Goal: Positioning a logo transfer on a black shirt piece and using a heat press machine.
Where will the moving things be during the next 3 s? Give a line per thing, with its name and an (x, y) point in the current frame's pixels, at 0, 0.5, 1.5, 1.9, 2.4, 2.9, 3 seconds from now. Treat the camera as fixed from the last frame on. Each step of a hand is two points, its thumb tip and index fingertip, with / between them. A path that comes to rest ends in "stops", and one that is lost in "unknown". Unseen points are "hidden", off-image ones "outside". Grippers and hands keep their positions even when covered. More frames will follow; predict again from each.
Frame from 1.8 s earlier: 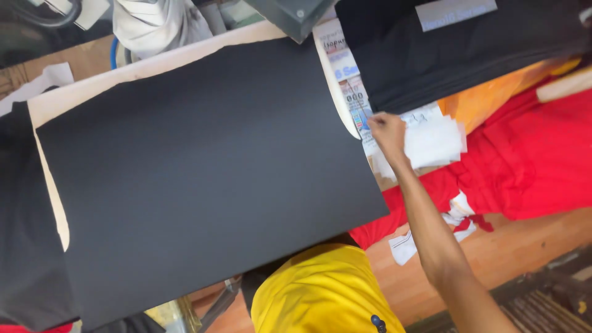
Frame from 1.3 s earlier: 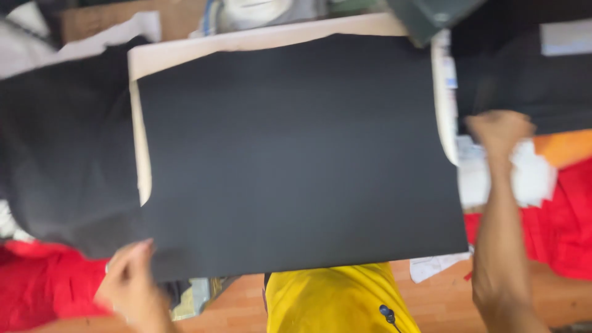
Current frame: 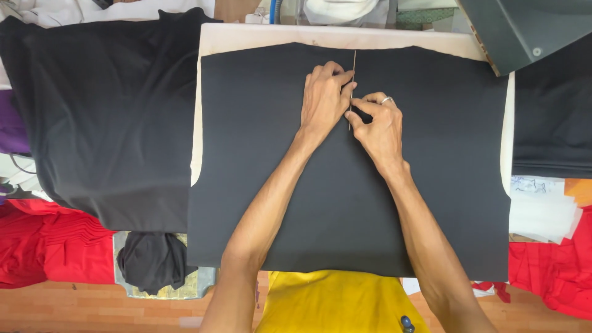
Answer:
left hand: (353, 83)/(353, 73) (354, 82)/(354, 70) (311, 61)/(292, 31) (313, 68)/(294, 37) (327, 72)/(323, 54) (355, 93)/(354, 82) (355, 94)/(354, 83)
right hand: (349, 116)/(352, 101) (354, 111)/(354, 97) (393, 70)/(415, 41) (395, 68)/(421, 38) (387, 100)/(382, 88) (355, 125)/(356, 113) (354, 125)/(356, 113)

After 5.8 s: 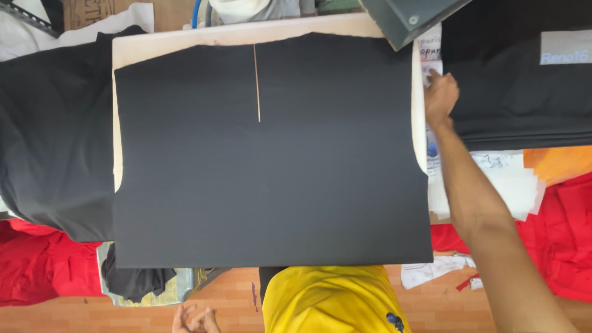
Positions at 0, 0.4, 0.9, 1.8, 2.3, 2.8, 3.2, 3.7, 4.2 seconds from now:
OPPO logo transfer sheet: (432, 73) (440, 125) (281, 218) (281, 212) (277, 152) (276, 140) (276, 141) (277, 140) (274, 135)
left hand: (205, 311)/(179, 312) (236, 231)/(228, 212) (226, 219)/(217, 182) (209, 221)/(210, 215) (197, 160)/(197, 159) (202, 141)/(199, 140) (203, 140)/(199, 142) stops
right hand: (423, 79)/(432, 70) (437, 161)/(453, 147) (324, 218)/(337, 210) (326, 204)/(329, 198) (323, 144)/(325, 144) (321, 127)/(325, 129) (320, 126)/(323, 128) (323, 129)/(325, 129) (319, 129)/(320, 125)

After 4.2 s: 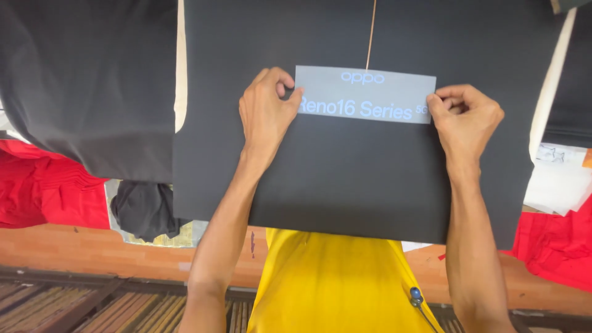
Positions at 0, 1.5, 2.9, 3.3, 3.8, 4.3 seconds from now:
left hand: (299, 90)/(290, 90) (297, 106)/(294, 94) (317, 133)/(275, 79) (313, 133)/(272, 79) (308, 148)/(267, 88) (238, 123)/(192, 77)
right hand: (435, 98)/(439, 93) (433, 118)/(434, 110) (205, 41)/(217, 83) (187, 60)/(227, 101) (187, 55)/(228, 99) (208, 68)/(226, 90)

